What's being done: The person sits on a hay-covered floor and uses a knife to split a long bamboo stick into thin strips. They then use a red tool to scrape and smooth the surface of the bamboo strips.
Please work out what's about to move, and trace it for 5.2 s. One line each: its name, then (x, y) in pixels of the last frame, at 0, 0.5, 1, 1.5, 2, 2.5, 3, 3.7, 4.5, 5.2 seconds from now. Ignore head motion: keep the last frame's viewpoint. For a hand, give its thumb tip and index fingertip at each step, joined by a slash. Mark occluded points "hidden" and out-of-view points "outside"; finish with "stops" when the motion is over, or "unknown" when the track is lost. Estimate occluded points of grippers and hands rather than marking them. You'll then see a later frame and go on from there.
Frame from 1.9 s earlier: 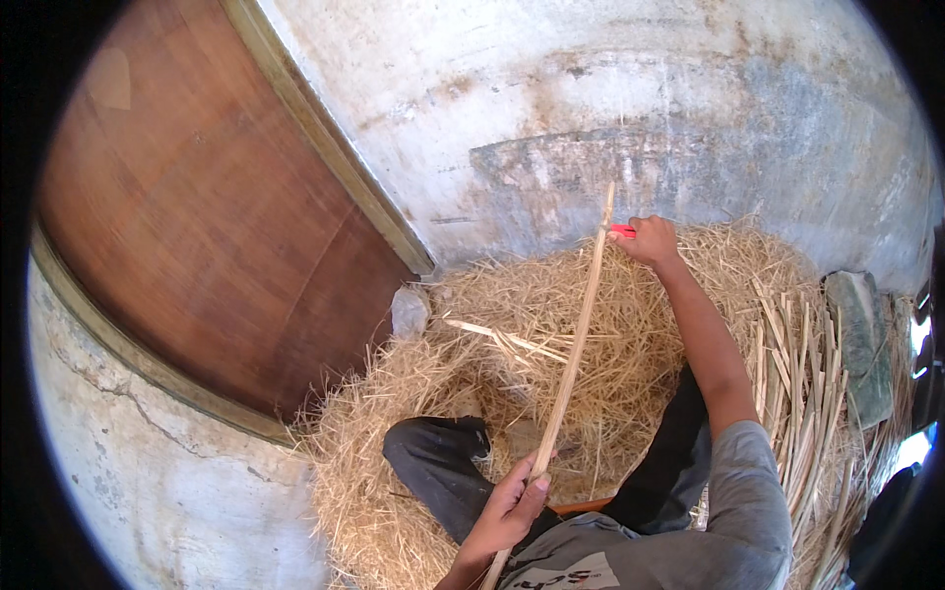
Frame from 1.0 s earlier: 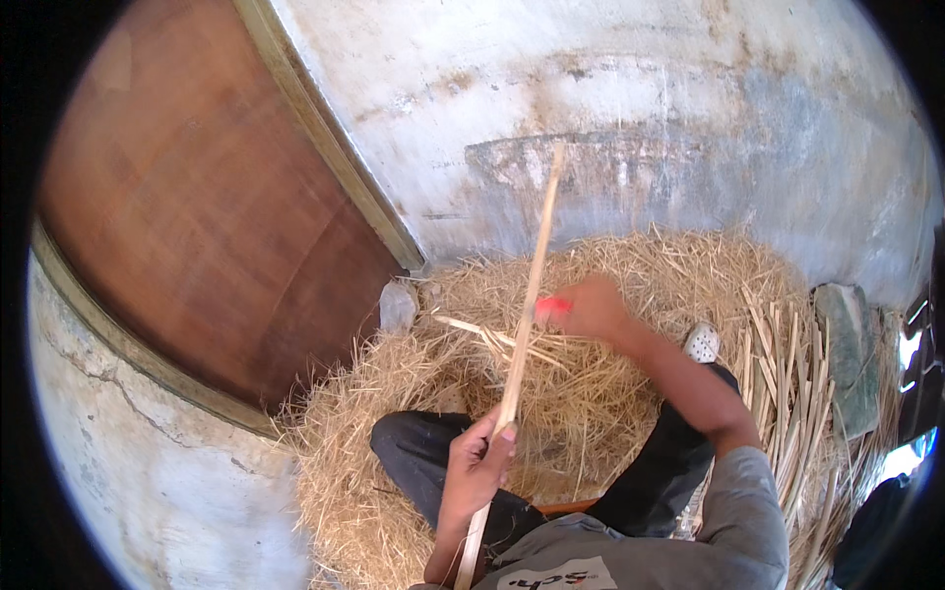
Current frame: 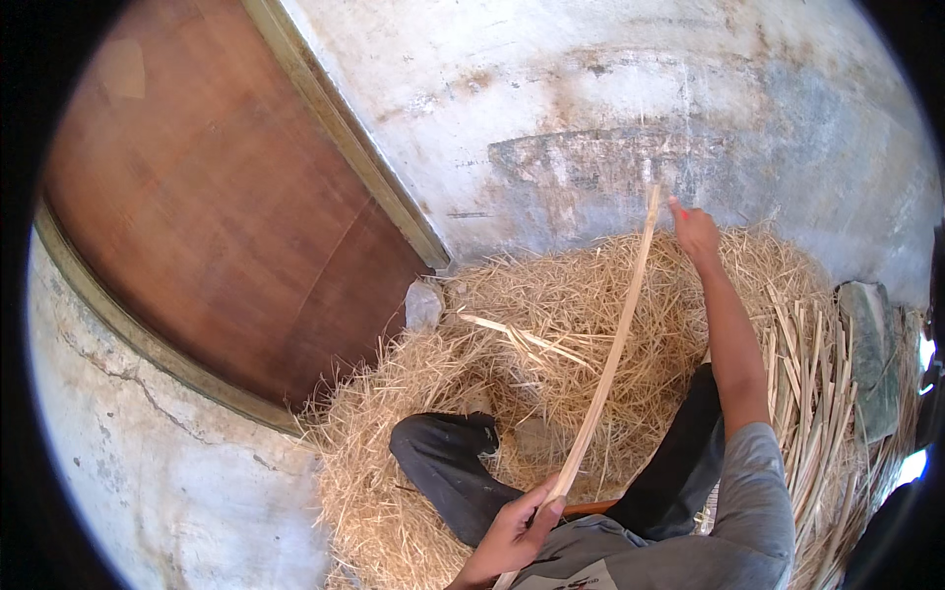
long bamboo strip: (605, 383) (535, 360) (542, 365) (559, 372) (558, 366) (552, 367) (576, 378) (539, 347) (531, 348) (586, 367)
red utility knife: (681, 211) (566, 332) (581, 281) (624, 236) (604, 264) (593, 259) (629, 225) (587, 298) (558, 325) (643, 213)
left hand: (560, 498)/(560, 466) (527, 420)/(533, 396) (531, 434)/(540, 411) (534, 454)/(551, 433) (533, 448)/(550, 429) (532, 449)/(541, 430) (544, 474)/(560, 457) (523, 414)/(540, 399) (516, 427)/(535, 404) (555, 481)/(572, 459)
right hand: (671, 202)/(682, 232) (547, 358)/(584, 334) (562, 298)/(600, 282) (597, 236)/(628, 258) (580, 274)/(616, 282) (570, 272)/(604, 273) (613, 228)/(642, 236) (572, 309)/(595, 295) (541, 343)/(563, 321) (619, 214)/(643, 229)

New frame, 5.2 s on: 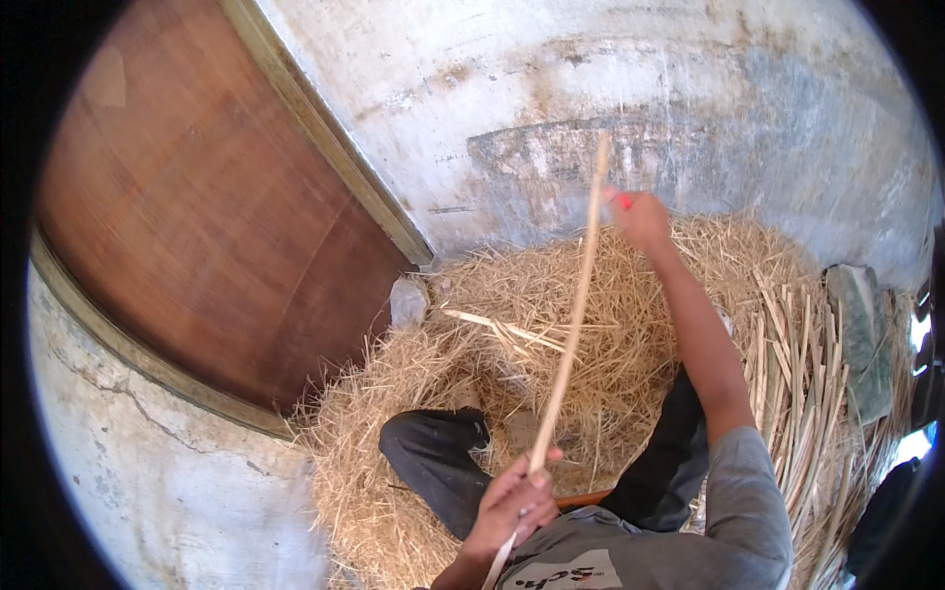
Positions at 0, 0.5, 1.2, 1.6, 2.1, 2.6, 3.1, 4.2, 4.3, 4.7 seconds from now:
long bamboo strip: (569, 358) (549, 366) (516, 358) (531, 361) (531, 365) (552, 367) (513, 370) (503, 379) (509, 385) (506, 392)
red utility knife: (623, 201) (686, 201) (545, 328) (570, 252) (567, 271) (597, 228) (546, 306) (533, 348) (542, 311) (542, 320)
left hand: (543, 476)/(559, 453) (530, 474)/(537, 450) (505, 441)/(522, 420) (516, 452)/(530, 431) (512, 455)/(530, 436) (526, 469)/(545, 450) (500, 463)/(518, 443) (500, 462)/(508, 442) stops
right hand: (598, 203)/(624, 217) (672, 188)/(687, 230) (527, 339)/(554, 324) (554, 242)/(574, 260) (548, 283)/(577, 284) (574, 226)/(598, 247) (523, 314)/(551, 313) (516, 365)/(550, 343) (522, 319)/(558, 321) (523, 330)/(550, 329)

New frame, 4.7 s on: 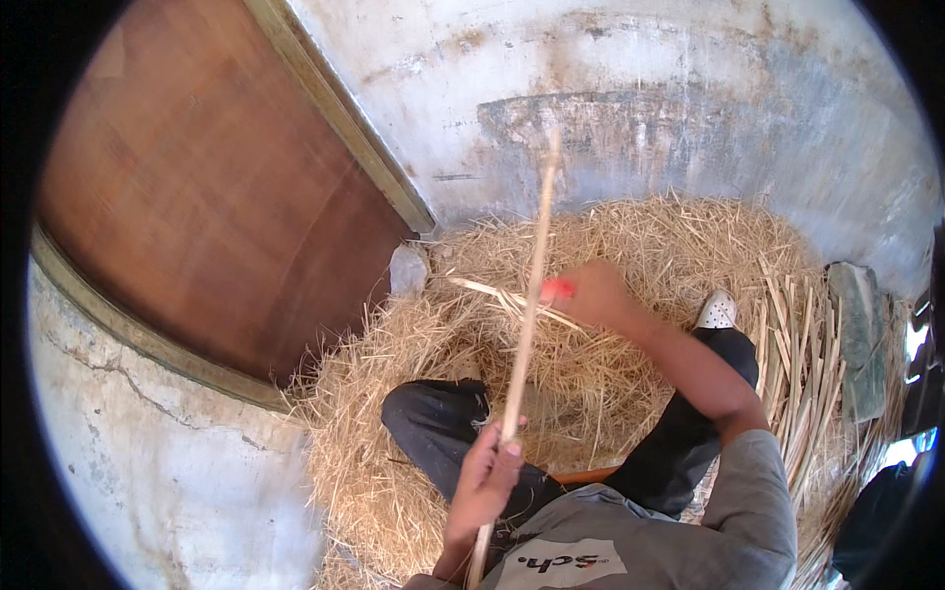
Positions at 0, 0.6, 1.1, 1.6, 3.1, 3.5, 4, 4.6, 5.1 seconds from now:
long bamboo strip: (521, 361) (529, 352) (563, 359) (582, 356) (556, 348) (563, 354) (540, 315) (547, 330) (532, 333)
red utility knife: (557, 289) (563, 263) (614, 210) (698, 199) (607, 200) (698, 198) (567, 307) (582, 248) (558, 288)
left hand: (518, 441)/(522, 418) (525, 436)/(536, 415) (540, 457)/(552, 433) (540, 485)/(549, 461) (532, 445)/(538, 417) (530, 473)/(539, 449) (527, 383)/(540, 356) (535, 410)/(539, 382) (527, 402)/(532, 377)
right hand: (538, 298)/(563, 299) (543, 270)/(576, 273) (588, 208)/(606, 229) (686, 178)/(697, 208) (591, 204)/(617, 209) (693, 186)/(706, 215) (554, 333)/(593, 302) (560, 272)/(595, 266) (543, 304)/(576, 280)

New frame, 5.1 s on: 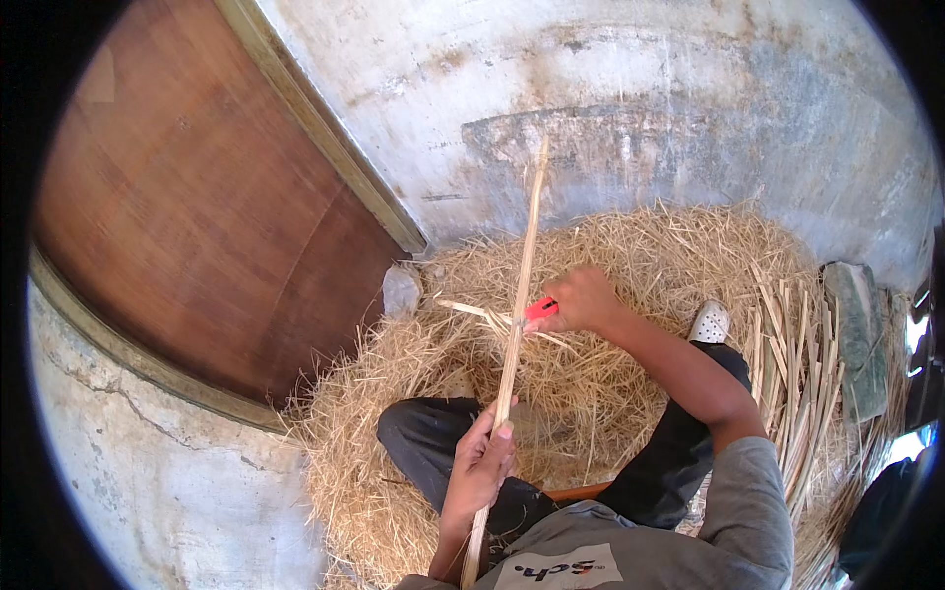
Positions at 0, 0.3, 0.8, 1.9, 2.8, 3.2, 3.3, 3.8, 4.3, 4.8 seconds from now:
long bamboo strip: (512, 358) (522, 372) (565, 375) (510, 363) (544, 379) (555, 380) (570, 380) (513, 356) (510, 357) (536, 368)
red utility knife: (542, 310) (565, 254) (647, 196) (543, 306) (596, 227) (616, 211) (654, 202) (547, 318) (542, 313) (582, 238)
left hand: (508, 427)/(515, 401) (518, 444)/(524, 420) (538, 486)/(546, 459) (510, 432)/(512, 404) (533, 467)/(535, 437) (537, 481)/(542, 454) (541, 504)/(547, 477) (505, 421)/(516, 393) (502, 433)/(516, 404) (524, 461)/(537, 434)
right hand: (527, 327)/(561, 301) (549, 264)/(584, 263) (640, 192)/(664, 210) (526, 329)/(563, 305) (572, 239)/(603, 242) (607, 207)/(638, 218) (649, 201)/(671, 221) (535, 328)/(567, 310) (527, 320)/(560, 307) (561, 242)/(593, 248)

